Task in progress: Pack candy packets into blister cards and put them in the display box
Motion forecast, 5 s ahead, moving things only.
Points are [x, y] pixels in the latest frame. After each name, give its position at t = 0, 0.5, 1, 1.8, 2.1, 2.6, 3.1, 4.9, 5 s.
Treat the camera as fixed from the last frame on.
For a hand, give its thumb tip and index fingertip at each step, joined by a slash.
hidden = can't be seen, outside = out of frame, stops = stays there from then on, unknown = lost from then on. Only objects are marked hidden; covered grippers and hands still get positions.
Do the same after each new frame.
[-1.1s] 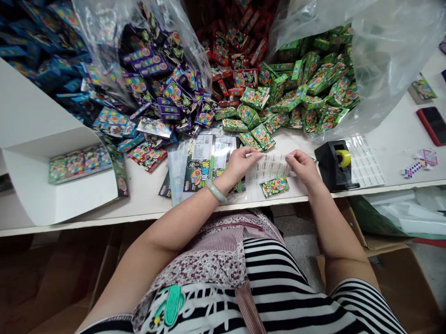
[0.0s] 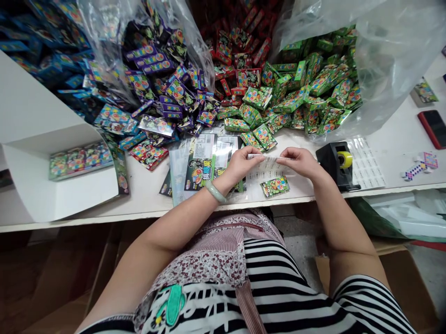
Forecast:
white sticker sheet: [270, 173] [269, 174] [266, 175] [266, 174] [266, 173] [272, 172] [270, 173] [201, 227] [201, 227]
black and green blister card: [200, 163] [200, 163] [200, 163] [200, 163] [200, 163] [200, 163] [200, 163] [217, 152] [211, 155]
left hand: [264, 158]/[260, 158] [263, 158]/[261, 157] [260, 156]/[256, 159] [258, 154]/[255, 158] [255, 158]/[253, 156] [253, 160]/[256, 146] [212, 166]/[211, 154] [196, 197]/[193, 162] [183, 184]/[181, 157]
right hand: [274, 161]/[281, 162] [268, 160]/[276, 162] [267, 159]/[274, 160] [268, 159]/[276, 160] [272, 164]/[274, 154] [287, 160]/[287, 147] [286, 162]/[288, 143] [230, 122]/[245, 124] [227, 127]/[244, 129]

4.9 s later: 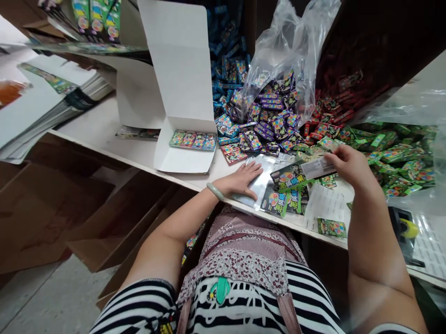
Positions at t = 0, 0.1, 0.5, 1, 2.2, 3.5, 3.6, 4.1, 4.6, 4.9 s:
black and green blister card: [301, 173] [300, 173] [282, 185] [288, 178] [279, 198] [285, 210] [288, 211] [291, 209] [287, 209] [285, 210]
left hand: [258, 198]/[265, 171] [262, 184]/[265, 165] [266, 173]/[270, 173] [266, 177]/[272, 172] [271, 194]/[272, 191] [279, 185]/[281, 187] [284, 184]/[284, 187] [285, 183]/[286, 179] [287, 184]/[282, 183] [285, 193]/[281, 192]
right hand: [319, 156]/[328, 161] [320, 158]/[328, 164] [295, 180]/[291, 181] [297, 179]/[284, 178] [291, 180]/[296, 188] [299, 195]/[295, 194] [304, 191]/[299, 194] [304, 186]/[304, 182] [298, 185]/[299, 187] [298, 196]/[299, 197]

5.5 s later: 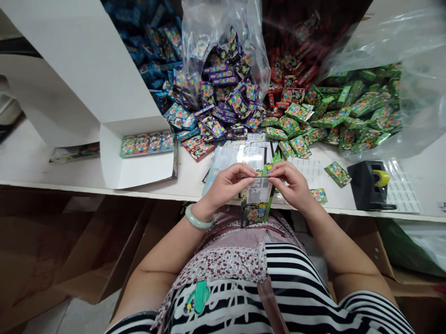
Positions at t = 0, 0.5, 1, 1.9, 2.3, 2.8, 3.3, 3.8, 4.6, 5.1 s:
black and green blister card: [257, 198] [259, 196] [259, 195] [252, 198] [251, 197] [256, 197] [218, 160] [220, 167] [228, 160] [227, 163]
green candy packet: hidden hidden hidden [297, 112] [297, 112] [297, 112] [297, 112] [293, 107] [256, 153] [262, 143]
left hand: [255, 181]/[253, 180] [252, 173]/[247, 173] [252, 173]/[247, 171] [250, 174]/[250, 174] [256, 174]/[249, 173] [257, 179]/[259, 170] [194, 160]/[186, 155] [201, 175]/[188, 164] [223, 178]/[219, 149] [225, 181]/[222, 148]
right hand: [269, 179]/[269, 180] [325, 160]/[322, 158] [320, 165]/[319, 165] [255, 170]/[258, 172] [254, 170]/[256, 170] [256, 171]/[256, 172] [301, 115]/[309, 113] [296, 120]/[300, 124] [258, 163]/[250, 143] [260, 158]/[252, 128]

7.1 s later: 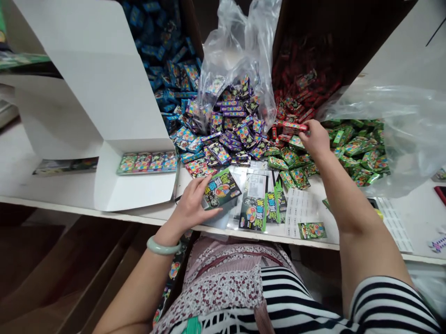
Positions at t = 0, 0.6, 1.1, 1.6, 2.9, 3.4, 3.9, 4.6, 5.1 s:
black and green blister card: [221, 191] [227, 193] [233, 199] [235, 199] [226, 199] [233, 203] [231, 201] [194, 216] [189, 211]
red candy packet: [291, 127] [265, 183] [262, 190] [253, 197] hidden hidden hidden hidden hidden
purple candy packet: hidden hidden hidden hidden [259, 187] [260, 199] [247, 196] hidden hidden
left hand: [222, 207]/[214, 174] [227, 213]/[222, 178] [231, 218]/[229, 183] [235, 220]/[233, 185] [225, 219]/[220, 183] [230, 224]/[231, 189] [233, 222]/[227, 185] [200, 240]/[176, 197] [197, 237]/[171, 195]
right hand: [298, 135]/[298, 129] [265, 197]/[258, 173] [265, 201]/[255, 181] [252, 211]/[248, 192] [260, 200]/[259, 177] [263, 211]/[253, 192] [248, 211]/[242, 191] [194, 151]/[187, 147] [183, 138]/[182, 135]

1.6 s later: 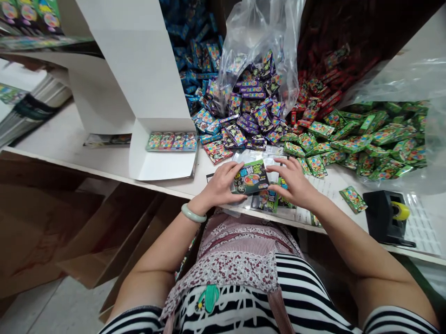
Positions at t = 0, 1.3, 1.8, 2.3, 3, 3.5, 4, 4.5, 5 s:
black and green blister card: [249, 178] [240, 177] [246, 181] [245, 179] [211, 186] [206, 182] [221, 181] [229, 180] [229, 180]
purple candy packet: hidden [273, 169] [273, 179] [261, 174] hidden hidden hidden hidden hidden
blue candy packet: hidden hidden hidden hidden [201, 119] [197, 116] [260, 155] [272, 159] [269, 174]
left hand: [247, 198]/[247, 164] [238, 196]/[236, 160] [243, 201]/[245, 167] [245, 199]/[242, 163] [215, 209]/[197, 167] [212, 207]/[192, 165] [224, 201]/[213, 165] [231, 200]/[223, 165] [232, 200]/[224, 165]
right hand: [265, 190]/[261, 171] [272, 182]/[273, 160] [275, 191]/[267, 172] [261, 188]/[257, 169] [211, 132]/[205, 128] [202, 116]/[201, 114] [259, 156]/[260, 136] [278, 164]/[284, 156] [277, 183]/[276, 168]

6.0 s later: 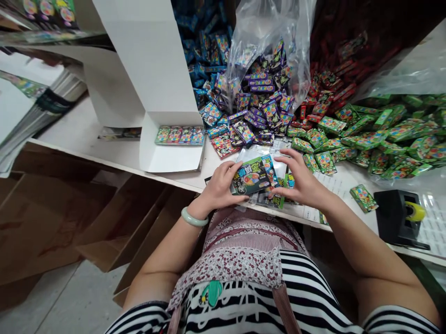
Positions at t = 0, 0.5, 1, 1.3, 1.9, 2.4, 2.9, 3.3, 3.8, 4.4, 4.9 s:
black and green blister card: [252, 176] [273, 199] [268, 207] [266, 208] [264, 207] [263, 206] [261, 206] [262, 208] [265, 205] [265, 203] [271, 204]
blue candy packet: [270, 171] [285, 171] [275, 184] [274, 183] [270, 182] [269, 181] [267, 183] [267, 183] hidden hidden hidden
left hand: [250, 198]/[246, 162] [269, 190]/[265, 176] [266, 204]/[266, 179] [263, 203]/[262, 181] [258, 190]/[257, 181] [263, 182]/[258, 180] [262, 183]/[258, 188] [261, 180]/[258, 185] [262, 182]/[259, 180] [259, 177]/[256, 174] [267, 180]/[264, 177]
right hand: [272, 191]/[269, 163] [287, 183]/[281, 169] [282, 194]/[272, 186] [280, 189]/[280, 175] [281, 185]/[280, 185] [276, 184]/[279, 184] [275, 188]/[278, 191] [276, 193]/[276, 189] [282, 188]/[277, 182] [342, 182]/[338, 179] [333, 194]/[330, 195]

